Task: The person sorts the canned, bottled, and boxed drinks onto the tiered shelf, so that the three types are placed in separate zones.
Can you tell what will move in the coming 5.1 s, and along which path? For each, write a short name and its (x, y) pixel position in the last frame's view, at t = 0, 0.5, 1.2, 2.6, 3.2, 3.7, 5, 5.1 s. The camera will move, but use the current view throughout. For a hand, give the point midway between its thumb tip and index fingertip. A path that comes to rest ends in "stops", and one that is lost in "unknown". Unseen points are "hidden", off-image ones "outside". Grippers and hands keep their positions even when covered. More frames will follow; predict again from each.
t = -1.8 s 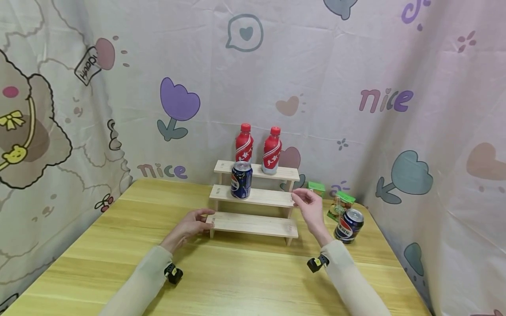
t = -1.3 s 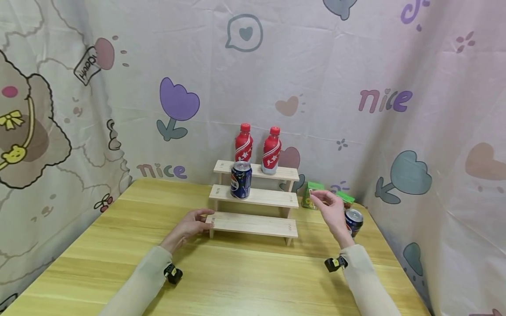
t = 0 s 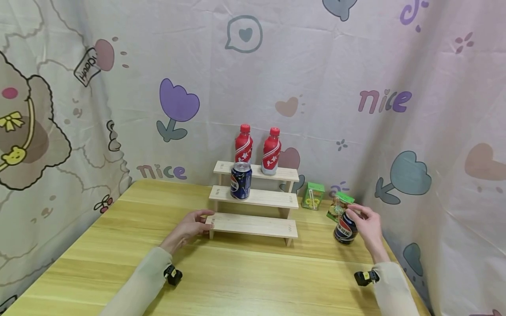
dark blue Pepsi can: (347, 227) (347, 227) (347, 227) (332, 218) (328, 215) (320, 213) (295, 204) (293, 203)
right hand: (346, 208) (349, 215) (346, 220) (333, 208) (328, 206) (320, 203) (295, 193) (293, 192)

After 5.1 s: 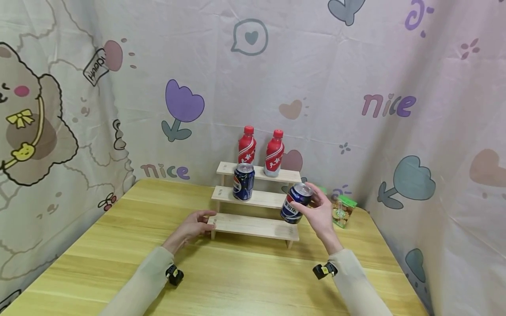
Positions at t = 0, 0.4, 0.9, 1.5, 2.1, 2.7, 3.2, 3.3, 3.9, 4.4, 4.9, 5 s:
dark blue Pepsi can: (296, 204) (290, 197) (281, 191) (275, 190) (271, 186) stops
right hand: (295, 194) (290, 188) (278, 182) (270, 179) (267, 176) (266, 175) (266, 175) (266, 175) (267, 175) (268, 175) (278, 175) (283, 178)

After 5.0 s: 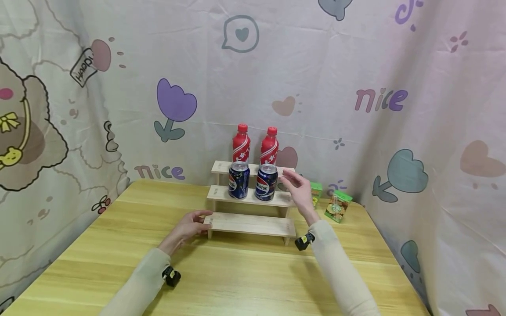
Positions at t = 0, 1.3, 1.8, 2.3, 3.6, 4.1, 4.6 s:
green and orange juice box: (338, 206) (338, 206) (338, 206) (338, 206) (335, 209) (329, 208) (323, 208)
right hand: (279, 175) (315, 195) (333, 195) (342, 198) (342, 203) (336, 202) (332, 199)

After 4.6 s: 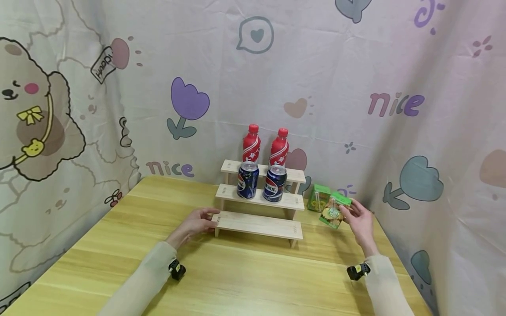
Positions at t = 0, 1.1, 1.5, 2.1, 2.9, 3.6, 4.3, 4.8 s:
green and orange juice box: (334, 212) (318, 213) (309, 214) (289, 216) (271, 214) (255, 211) (246, 211) (244, 210)
right hand: (342, 203) (324, 205) (316, 206) (294, 207) (276, 204) (258, 202) (248, 202) (245, 200)

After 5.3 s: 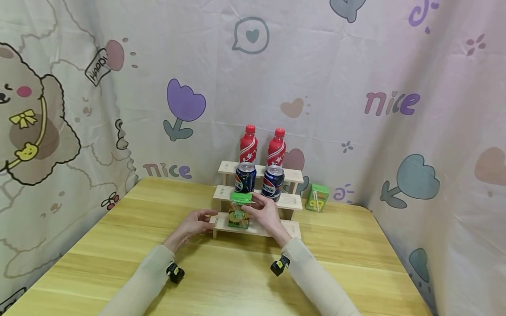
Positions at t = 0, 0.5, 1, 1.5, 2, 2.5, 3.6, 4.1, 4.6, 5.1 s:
right hand: (240, 201) (240, 201) (240, 201) (243, 202) (256, 206) (276, 204) (307, 204) (321, 198) (325, 194) (324, 193)

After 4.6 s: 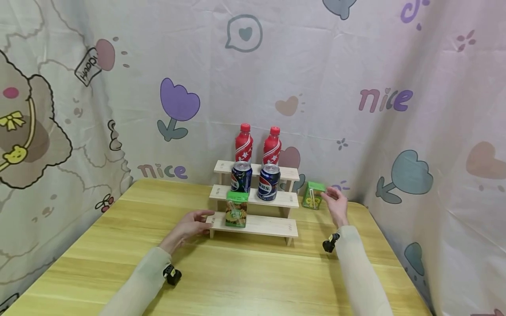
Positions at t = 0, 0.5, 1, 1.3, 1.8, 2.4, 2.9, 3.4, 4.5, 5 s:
green and yellow juice box: (313, 196) (314, 195) (312, 196) (313, 198) (313, 199) (315, 201) (316, 201) (316, 206) (295, 213) (288, 214)
right hand: (321, 192) (320, 190) (319, 191) (317, 194) (318, 195) (320, 196) (321, 195) (322, 199) (300, 206) (292, 207)

